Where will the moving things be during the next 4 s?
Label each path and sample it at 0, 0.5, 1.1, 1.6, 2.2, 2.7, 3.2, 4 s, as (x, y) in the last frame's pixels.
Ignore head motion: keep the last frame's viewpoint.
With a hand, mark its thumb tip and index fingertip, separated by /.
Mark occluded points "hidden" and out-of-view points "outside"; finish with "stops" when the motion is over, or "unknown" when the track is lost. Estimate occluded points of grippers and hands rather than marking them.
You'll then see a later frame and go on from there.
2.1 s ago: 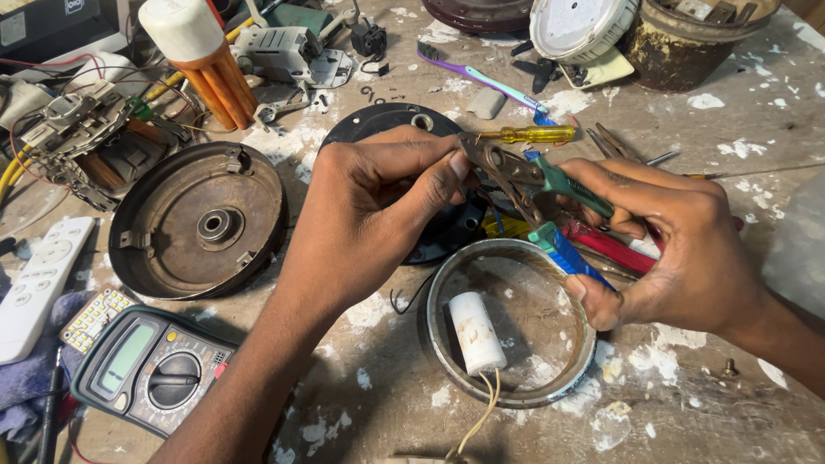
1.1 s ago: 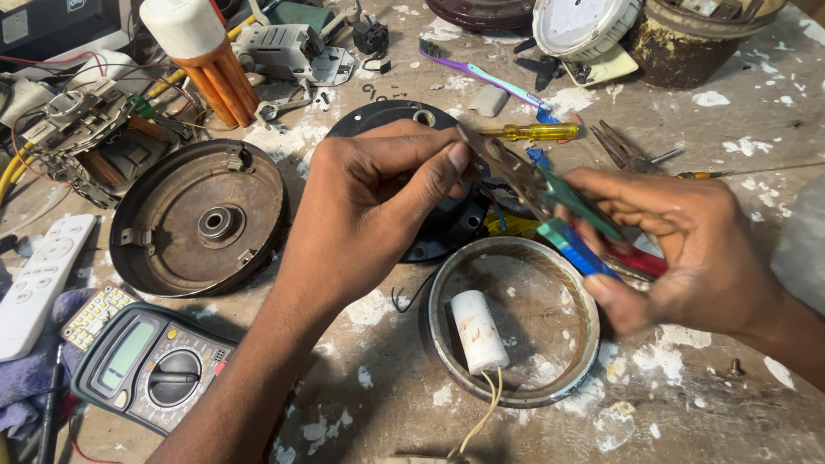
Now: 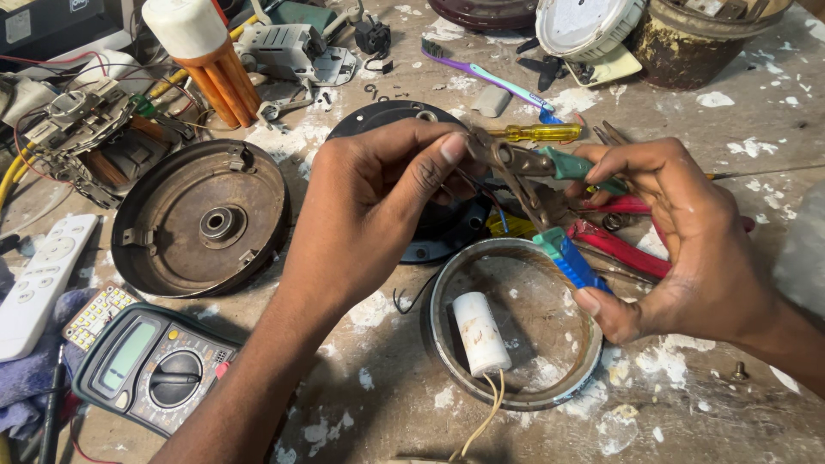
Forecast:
wire stripper with green and blue handles: (536, 189) (536, 191) (536, 190) (539, 193) (543, 192) (545, 187) (544, 185) (537, 210)
thin motor lead wires: (472, 180) (475, 184) (475, 185) (478, 188) (485, 191) (486, 194) (486, 193) (491, 189)
left hand: (455, 149)/(474, 150) (457, 157)/(474, 148) (458, 157)/(474, 148) (460, 157)/(474, 149) (466, 164)/(482, 156) stops
right hand: (579, 298)/(595, 172) (588, 294)/(601, 177) (584, 292)/(606, 189) (575, 289)/(612, 159) (584, 258)/(587, 164) (574, 262)/(586, 136) (572, 254)/(588, 144) (589, 306)/(550, 236)

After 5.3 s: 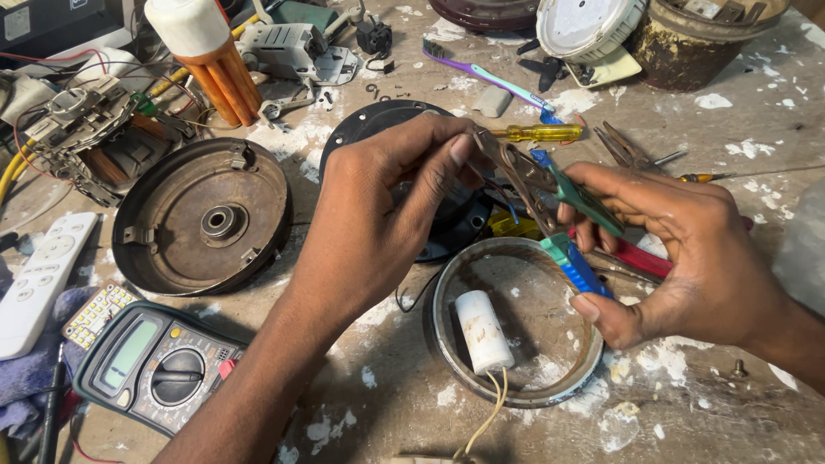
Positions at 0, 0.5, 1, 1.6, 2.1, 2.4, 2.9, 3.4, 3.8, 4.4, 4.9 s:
wire stripper with green and blue handles: (543, 198) (535, 194) (535, 194) (538, 197) (539, 202) (539, 203) (541, 201) (545, 210) (580, 183) (554, 200) (552, 199)
left hand: (464, 149)/(481, 144) (463, 157)/(478, 140) (462, 163)/(474, 153) (465, 166)/(473, 152) (463, 166)/(472, 154) (465, 169)/(472, 155) (464, 163)/(471, 153) (473, 183)/(484, 163) (473, 171)/(489, 162) (473, 186)/(484, 166) (470, 192)/(482, 168)
right hand: (582, 308)/(576, 167) (575, 302)/(577, 166) (567, 309)/(579, 159) (576, 303)/(588, 171) (582, 303)/(598, 177) (585, 305)/(595, 183) (578, 293)/(592, 181) (557, 270)/(587, 166) (573, 248)/(619, 143) (557, 259)/(597, 150) (557, 248)/(604, 153)

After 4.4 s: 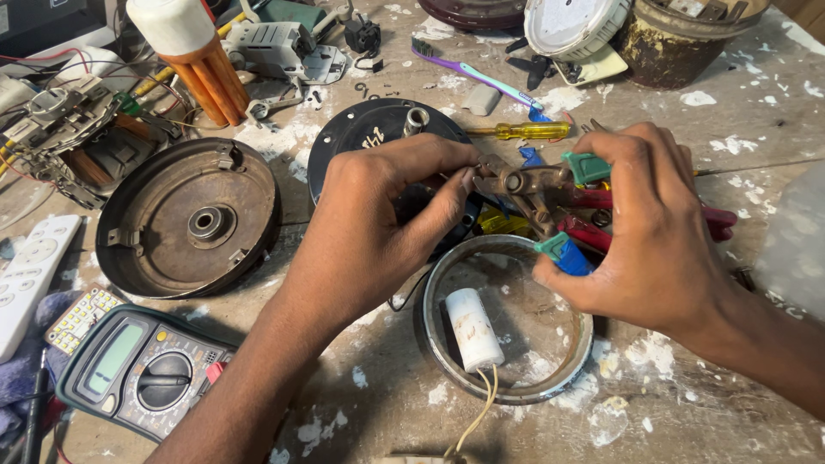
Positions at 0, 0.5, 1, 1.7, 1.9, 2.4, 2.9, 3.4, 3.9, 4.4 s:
wire stripper with green and blue handles: (544, 197) (542, 196) (543, 196) (546, 193) (545, 193) (547, 197) (544, 213) (604, 154) (570, 178) (569, 182)
thin motor lead wires: (480, 179) (476, 181) (475, 181) hidden hidden hidden hidden (484, 182) (471, 179) (460, 176)
left hand: (462, 184)/(473, 164) (460, 190)/(471, 166) (459, 186)/(469, 168) (457, 186)/(470, 165) (457, 187)/(469, 164) (451, 191)/(471, 171) (445, 196)/(466, 165) (458, 165)/(474, 141) (443, 167)/(449, 126) (431, 158)/(436, 113)
right hand: (547, 256)/(585, 147) (548, 245)/(592, 151) (553, 236)/(592, 148) (552, 236)/(585, 155) (550, 240)/(585, 159) (552, 239)/(585, 174) (535, 259)/(561, 234) (574, 214)/(669, 114) (566, 236)/(625, 141) (561, 244)/(618, 154)

